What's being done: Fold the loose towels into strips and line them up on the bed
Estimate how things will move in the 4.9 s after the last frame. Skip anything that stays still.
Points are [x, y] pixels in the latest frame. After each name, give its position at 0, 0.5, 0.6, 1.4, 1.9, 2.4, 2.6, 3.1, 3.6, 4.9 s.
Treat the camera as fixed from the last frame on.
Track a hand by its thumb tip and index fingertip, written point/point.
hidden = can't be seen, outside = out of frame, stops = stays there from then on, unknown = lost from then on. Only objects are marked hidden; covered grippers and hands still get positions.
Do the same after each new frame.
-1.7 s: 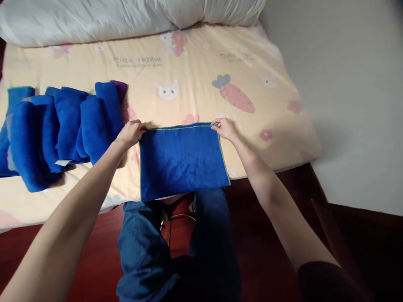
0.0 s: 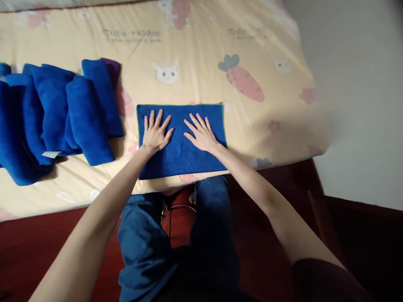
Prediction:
left hand: [174, 128]/[169, 114] [175, 134]/[169, 118] [181, 147]/[179, 130] [174, 177]/[174, 158] [150, 181]/[156, 169] [144, 175]/[150, 166] [144, 174]/[149, 165] [142, 169]/[145, 166] [139, 166]/[139, 171] [138, 164]/[138, 163]
right hand: [187, 130]/[186, 116] [192, 130]/[195, 112] [192, 144]/[192, 127] [202, 163]/[203, 145] [228, 174]/[223, 165] [233, 166]/[225, 158] [232, 164]/[226, 157] [230, 159]/[228, 158] [233, 154]/[236, 163] [230, 150]/[231, 158]

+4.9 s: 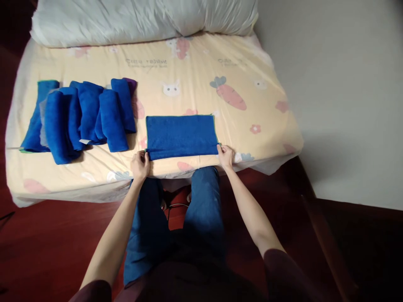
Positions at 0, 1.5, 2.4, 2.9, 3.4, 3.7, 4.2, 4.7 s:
left hand: [146, 153]/[146, 153] [157, 163]/[161, 151] [146, 152]/[149, 149] [143, 149]/[140, 145] [144, 151]/[142, 149] [146, 151]/[144, 152] [146, 151]/[146, 151] [152, 157]/[153, 146]
right hand: [218, 144]/[220, 152] [210, 157]/[206, 147] unknown

